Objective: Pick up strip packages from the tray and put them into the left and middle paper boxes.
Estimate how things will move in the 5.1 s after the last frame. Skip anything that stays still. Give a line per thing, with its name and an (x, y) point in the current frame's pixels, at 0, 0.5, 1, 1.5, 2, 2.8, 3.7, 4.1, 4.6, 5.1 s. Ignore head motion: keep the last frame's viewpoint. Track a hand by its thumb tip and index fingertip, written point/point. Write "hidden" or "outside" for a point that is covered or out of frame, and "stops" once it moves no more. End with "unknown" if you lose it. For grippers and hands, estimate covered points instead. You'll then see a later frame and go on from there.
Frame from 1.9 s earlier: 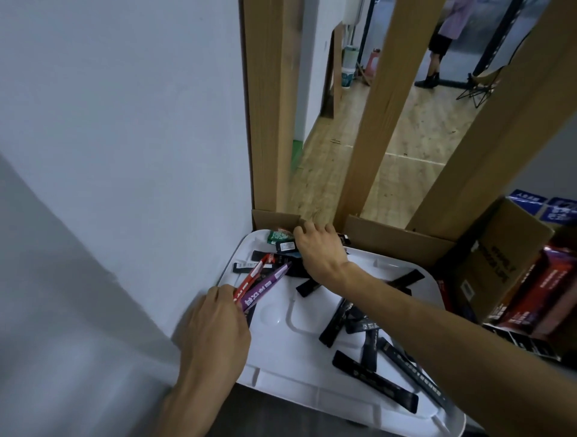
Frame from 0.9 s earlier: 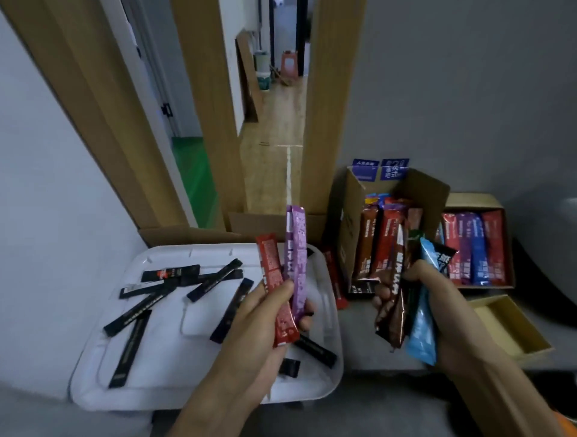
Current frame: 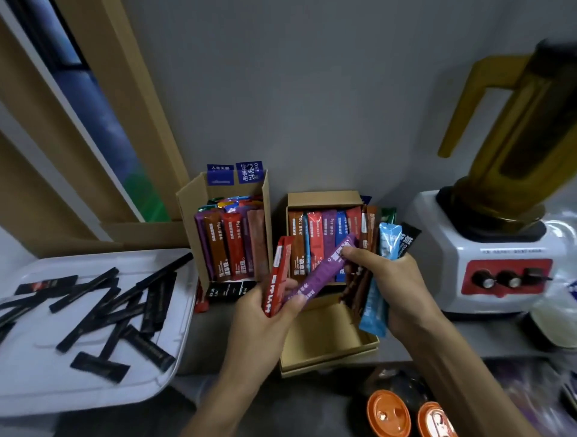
purple strip package: (323, 272) (301, 248) (341, 247) (336, 244) stops
red strip package: (278, 275) (254, 222) (365, 213) (359, 230) (357, 252) (359, 241) (364, 238) stops
brown strip package: (363, 261) (365, 258) (390, 276) (403, 280) (402, 255) (397, 285) (363, 260) (338, 240) (340, 251) (319, 227)
brown strip package: hidden hidden hidden hidden hidden hidden (369, 300) (372, 307) (389, 270) (400, 288)
green strip package: (388, 218) (388, 224) (411, 243) (425, 247) (430, 225) (419, 251) (389, 237) (402, 225) (420, 209) (434, 234)
light blue strip package: (381, 279) (388, 280) (408, 300) (419, 304) (417, 280) (417, 309) (392, 292) (389, 299) (410, 267) (419, 290)
wide black strip package with white text: (407, 239) (406, 241) (428, 260) (441, 265) (448, 244) (435, 268) (408, 249) (421, 240) (438, 227) (451, 252)
left hand: (305, 295)/(300, 288) (278, 249)/(281, 234) (347, 221)/(351, 216) (346, 241)/(343, 219) (338, 254)/(335, 242) (357, 234)/(350, 201) (367, 237)/(368, 231) (322, 212)/(331, 216) (312, 229)/(316, 220) (318, 229)/(313, 225)
right hand: (342, 250)/(346, 249) (354, 255)/(364, 254) (378, 272)/(383, 268) (389, 274)/(392, 274) (386, 251)/(391, 252) (386, 281)/(391, 282) (357, 269)/(356, 262) (356, 264)/(344, 266) (379, 241)/(385, 235) (388, 262)/(395, 256)

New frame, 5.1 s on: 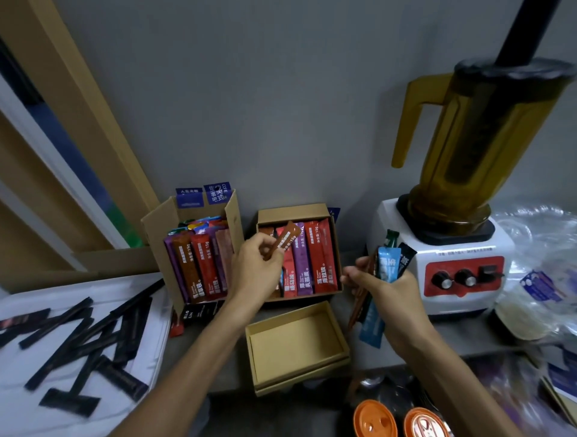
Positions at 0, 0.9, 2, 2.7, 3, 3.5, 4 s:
brown strip package: (362, 296) (358, 280) (296, 282) (287, 259) (293, 254) stops
green strip package: (389, 241) (387, 240) (351, 297) (374, 301) (374, 296) (346, 299) (318, 267)
light blue strip package: (380, 296) (379, 288) (369, 317) (390, 323) (387, 314) (375, 317) (380, 310)
wide black strip package with white text: (406, 257) (404, 252) (379, 274) (402, 280) (407, 272) (383, 266) (385, 290)
left hand: (284, 243)/(279, 240) (332, 285)/(330, 269) (269, 272)/(271, 243) (296, 249)/(290, 224) (303, 274)/(295, 235) (329, 248)/(327, 243) (287, 248)/(290, 253)
right hand: (350, 271)/(357, 265) (357, 252)/(353, 260) (330, 298)/(330, 290) (357, 290)/(357, 289) (364, 283)/(358, 278) (342, 283)/(333, 282) (350, 281)/(349, 276)

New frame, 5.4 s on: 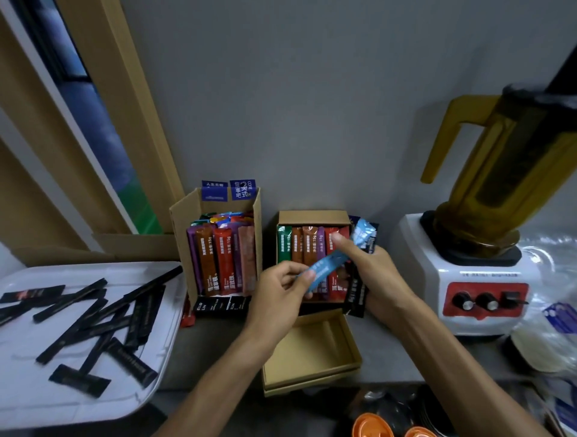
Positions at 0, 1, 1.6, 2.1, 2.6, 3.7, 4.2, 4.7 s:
light blue strip package: (338, 257) (228, 259) stops
wide black strip package with white text: (361, 275) (279, 327) (277, 345) (261, 308) (206, 277) (211, 264) stops
red strip package: (188, 314) (188, 314) (188, 314) (188, 314) (188, 314) (188, 314) (173, 323) (151, 374)
left hand: (313, 271)/(315, 269) (230, 249)/(229, 225) (239, 286)/(226, 222) (218, 330)/(230, 328) (210, 235)/(208, 226) (71, 322)/(82, 312) (79, 351)/(86, 341) (144, 329)/(156, 335)
right hand: (332, 238)/(328, 250) (260, 297)/(254, 306) (299, 293)/(273, 301) (285, 279)/(262, 272) (213, 291)/(220, 281) (186, 322)/(192, 331) (184, 345)/(177, 353) outside

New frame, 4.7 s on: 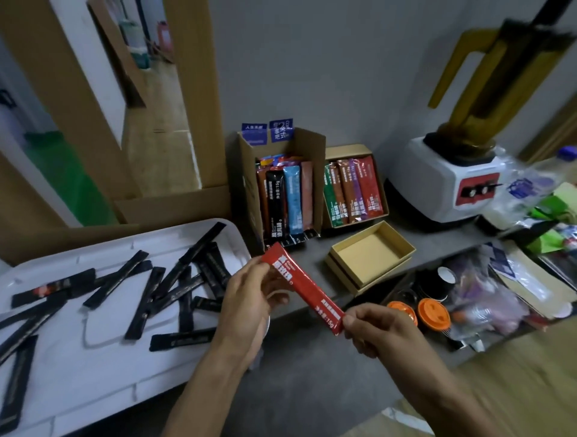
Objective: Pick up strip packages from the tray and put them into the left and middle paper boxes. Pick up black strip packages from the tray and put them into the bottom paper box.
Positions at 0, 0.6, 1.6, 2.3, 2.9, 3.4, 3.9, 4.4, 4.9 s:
red strip package: (304, 288) (380, 207) (371, 181) stops
bunch of thin black strip packages: (213, 270) (213, 270) (213, 270) (213, 270) (212, 264) (219, 266) (196, 230) (211, 249) (214, 249)
small bunch of thin black strip packages: hidden hidden hidden hidden (201, 343) (145, 271) (170, 267) (107, 303) (143, 288)
left hand: (266, 262)/(283, 263) (352, 208)/(350, 205) (358, 210)/(354, 182) (300, 242)/(303, 233) (195, 343)/(198, 337) (138, 278)/(134, 277) (171, 271)/(158, 268) (107, 308)/(104, 300) (142, 310)/(134, 303)
right hand: (349, 319)/(337, 327) (404, 206)/(402, 197) (370, 198)/(363, 178) (316, 252)/(309, 248) (220, 280)/(222, 275) (212, 277)/(229, 278) (200, 240)/(191, 221) (200, 256)/(203, 240) (201, 266)/(205, 255)

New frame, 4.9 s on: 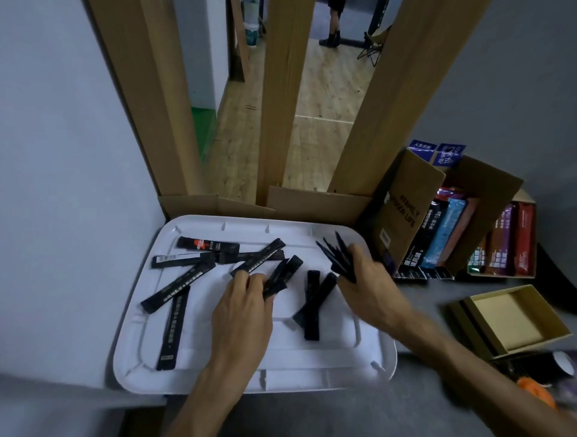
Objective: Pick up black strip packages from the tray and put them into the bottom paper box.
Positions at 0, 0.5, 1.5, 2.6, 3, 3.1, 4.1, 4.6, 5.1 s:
bunch of thin black strip packages: (341, 258) (314, 284) (479, 308) (536, 288) (475, 305) (470, 308) (552, 285) (556, 278) (534, 292)
small bunch of thin black strip packages: (279, 278) (275, 281) (483, 302) (477, 280) (461, 268) (458, 269) (463, 283) (501, 292) (504, 283)
thin black strip package: hidden hidden hidden (522, 312) (509, 338) stops
thin black strip package: hidden hidden hidden hidden hidden hidden (528, 301) (548, 293) (521, 268)
shallow tan paper box: (512, 322) (512, 322) (514, 317) (499, 322) stops
left hand: (275, 299)/(269, 289) (271, 286)/(263, 290) (487, 310)/(493, 319) (490, 280)/(495, 282) (476, 267)/(474, 277) (476, 270)/(469, 278) (479, 291)/(490, 280) (525, 299)/(521, 302) (538, 287)/(528, 286)
right hand: (338, 275)/(344, 265) (307, 306)/(322, 308) (513, 317)/(498, 300) (537, 304)/(533, 295) (502, 328)/(492, 305) (500, 325)/(495, 310) (554, 292)/(548, 287) (559, 280)/(547, 265) (536, 295)/(523, 299)

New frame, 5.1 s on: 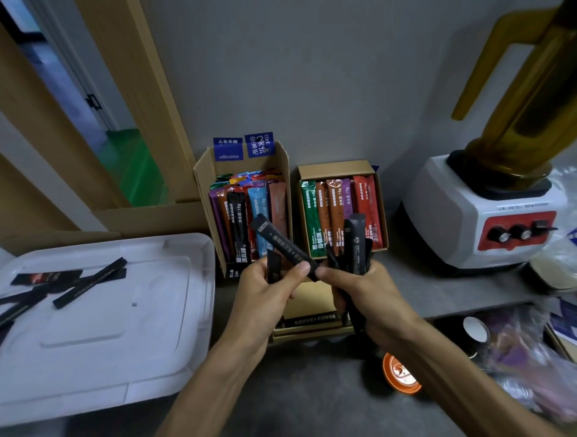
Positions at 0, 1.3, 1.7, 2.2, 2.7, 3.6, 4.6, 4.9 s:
bunch of thin black strip packages: (354, 266) (345, 240) (353, 244) (356, 253) (323, 270) (361, 269) (367, 268) (361, 257)
small bunch of thin black strip packages: (274, 266) (263, 262) (283, 272) (308, 286) (309, 293) (316, 298) (321, 302) (321, 302)
thin black strip package: (286, 247) (313, 309) stops
left hand: (306, 263)/(305, 263) (276, 260)/(281, 253) (282, 264)/(280, 257) (292, 275)/(298, 273) (302, 309)/(303, 305) (299, 315)/(303, 299) (284, 252)/(283, 242) (313, 281)/(305, 280)
right hand: (319, 271)/(322, 277) (307, 248)/(312, 248) (318, 266)/(319, 255) (340, 282)/(339, 266) (332, 279)/(330, 262) (338, 275)/(334, 270) (342, 271)/(341, 265) (321, 263)/(327, 259)

